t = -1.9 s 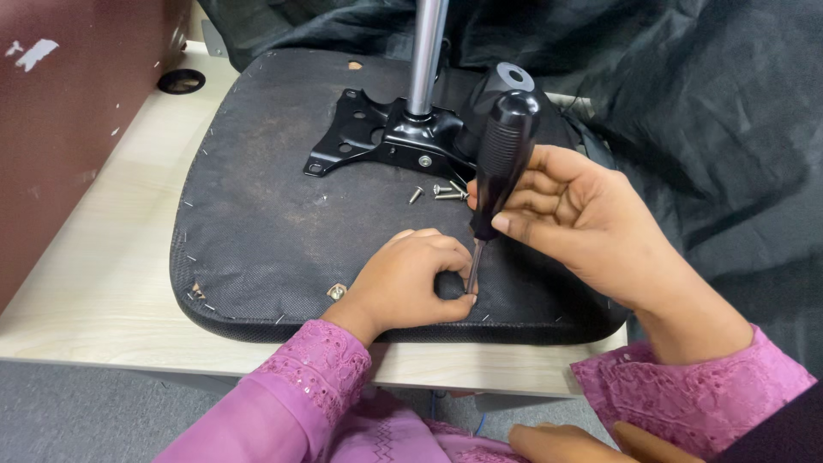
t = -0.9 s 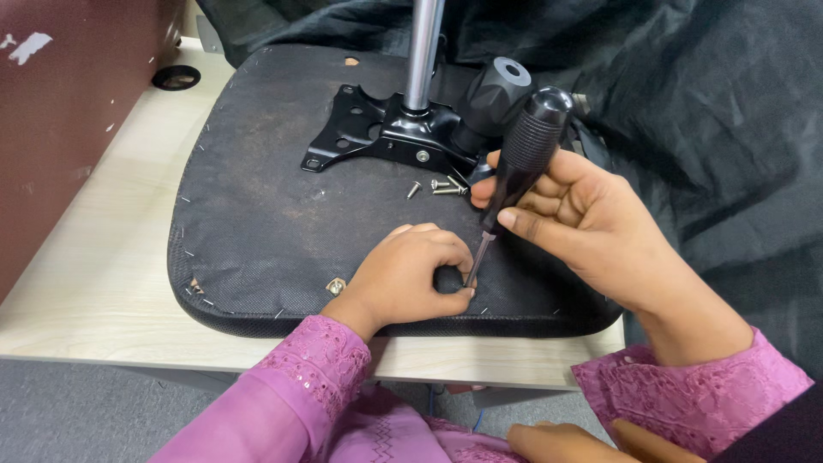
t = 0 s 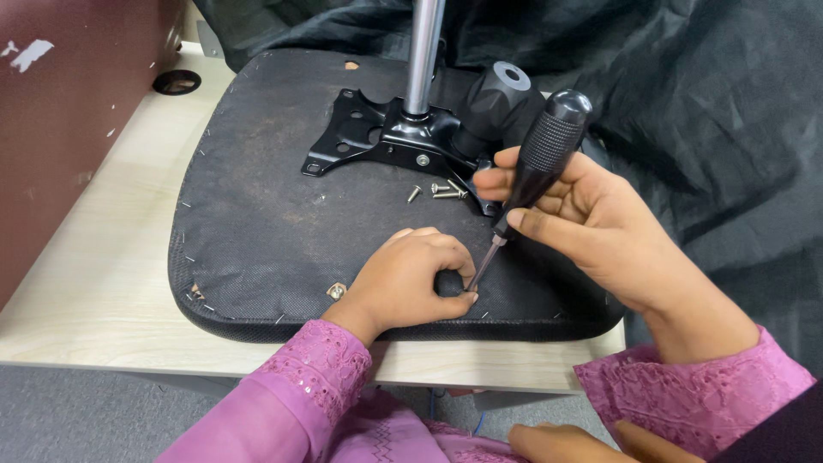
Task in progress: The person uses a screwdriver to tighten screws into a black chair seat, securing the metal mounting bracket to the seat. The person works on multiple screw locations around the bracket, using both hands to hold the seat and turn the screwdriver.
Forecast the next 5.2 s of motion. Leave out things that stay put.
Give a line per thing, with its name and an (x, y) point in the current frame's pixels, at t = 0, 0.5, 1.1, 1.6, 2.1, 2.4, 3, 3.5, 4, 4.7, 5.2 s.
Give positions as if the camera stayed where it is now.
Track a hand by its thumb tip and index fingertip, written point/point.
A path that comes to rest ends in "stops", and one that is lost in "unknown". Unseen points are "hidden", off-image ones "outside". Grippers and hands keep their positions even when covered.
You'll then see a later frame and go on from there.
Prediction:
black-handled screwdriver: (532, 177) (534, 179) (526, 180) (533, 180) (539, 181) (538, 181) (537, 177) (511, 173) (522, 178) (543, 180) (527, 181)
right hand: (514, 220)/(506, 162) (513, 223)/(501, 156) (509, 224)/(504, 165) (506, 223)/(505, 163) (506, 225)/(511, 166) (523, 226)/(506, 163) (509, 223)/(508, 160) (513, 221)/(495, 161) (506, 229)/(497, 178) (507, 229)/(514, 164) (502, 228)/(499, 164)

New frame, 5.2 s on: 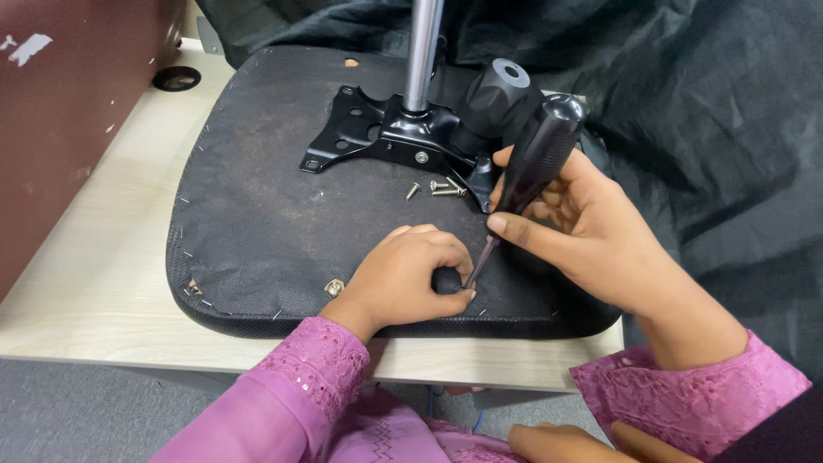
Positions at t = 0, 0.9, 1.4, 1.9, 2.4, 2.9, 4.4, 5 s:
black-handled screwdriver: (526, 179) (542, 179) (522, 179) (549, 182) (533, 178) (546, 179) (534, 174) (538, 176)
right hand: (501, 226)/(499, 162) (504, 220)/(507, 167) (502, 230)/(496, 161) (502, 220)/(507, 160) (506, 220)/(504, 155) (508, 215)/(516, 153) (519, 215)/(513, 150) (523, 215)/(516, 148)

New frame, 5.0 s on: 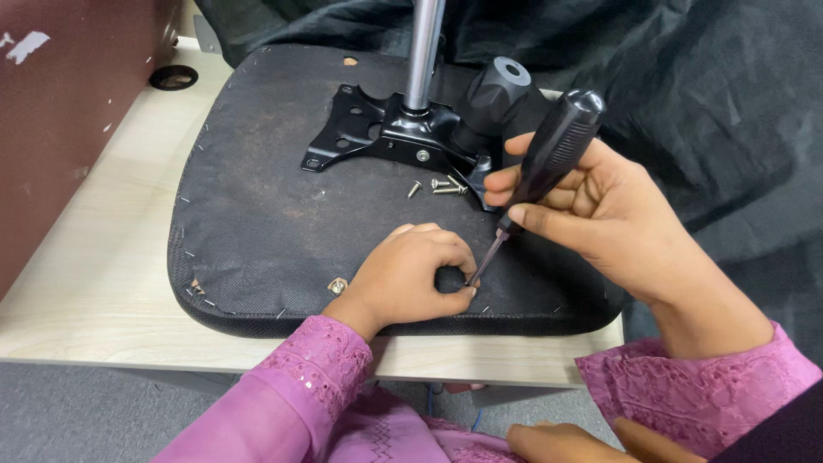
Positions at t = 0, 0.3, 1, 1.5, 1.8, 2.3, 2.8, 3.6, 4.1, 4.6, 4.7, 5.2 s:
right hand: (525, 214)/(518, 147) (518, 221)/(525, 136) (533, 224)/(523, 135) (514, 225)/(527, 132) (516, 220)/(524, 134) (517, 222)/(523, 134) (522, 218)/(522, 149) (523, 217)/(514, 153) (516, 215)/(511, 162) (526, 221)/(515, 144) stops

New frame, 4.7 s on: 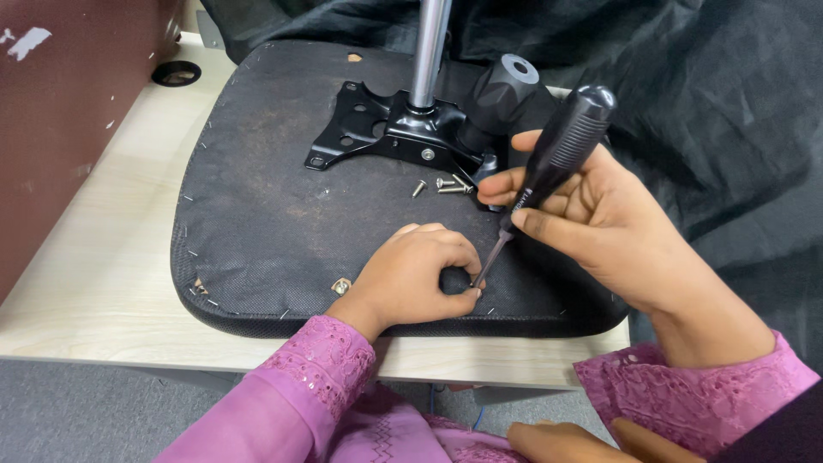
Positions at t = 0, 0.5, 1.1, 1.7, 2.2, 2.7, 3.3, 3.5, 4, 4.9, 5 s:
black-handled screwdriver: (547, 172) (545, 171) (542, 175) (526, 174) (545, 172) (527, 170) (539, 177) (547, 179) (539, 176) stops
right hand: (525, 222)/(522, 144) (525, 219)/(527, 146) (501, 225)/(521, 159) (522, 210)/(514, 150) (532, 189)/(566, 100) (540, 174)/(578, 85) (535, 166)/(587, 72) (565, 163)/(571, 97) (571, 161)/(557, 99) (526, 210)/(541, 116) (528, 214)/(542, 126)

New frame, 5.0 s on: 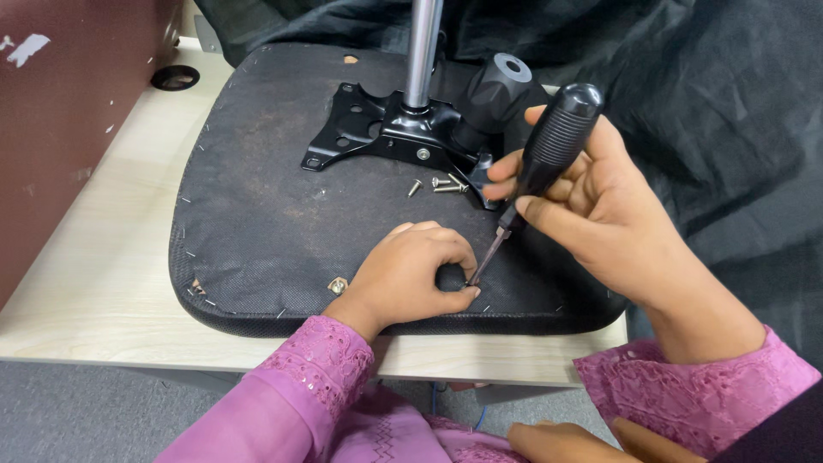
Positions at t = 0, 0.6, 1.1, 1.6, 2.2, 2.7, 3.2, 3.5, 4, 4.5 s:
black-handled screwdriver: (536, 172) (544, 175) (527, 171) (529, 167) (561, 184) (566, 177) (575, 223) (542, 253) (539, 224) (569, 174)
right hand: (526, 210)/(538, 122) (523, 212)/(534, 128) (510, 217)/(516, 141) (519, 205)/(515, 147) (536, 228)/(519, 132) (534, 192)/(554, 140) (557, 178)/(559, 183) (511, 213)/(507, 216) (553, 176)/(540, 181) (561, 163)/(589, 114)

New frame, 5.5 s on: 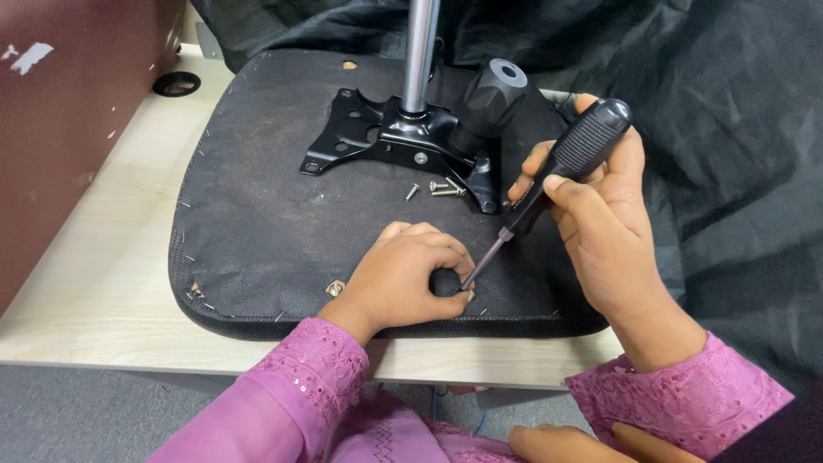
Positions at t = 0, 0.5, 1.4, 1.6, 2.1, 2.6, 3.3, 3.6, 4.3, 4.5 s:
black-handled screwdriver: (553, 180) (549, 178) (544, 178) (538, 177) (536, 181) (512, 178) (511, 178) (526, 179) (525, 181) (519, 182)
right hand: (559, 188)/(582, 102) (530, 173)/(564, 120) (519, 171)/(542, 119) (521, 175)/(541, 105) (510, 185)/(525, 131) (525, 189)/(504, 143) (508, 205)/(494, 149) (495, 206)/(499, 163) (491, 216)/(498, 162) (495, 223)/(491, 155)

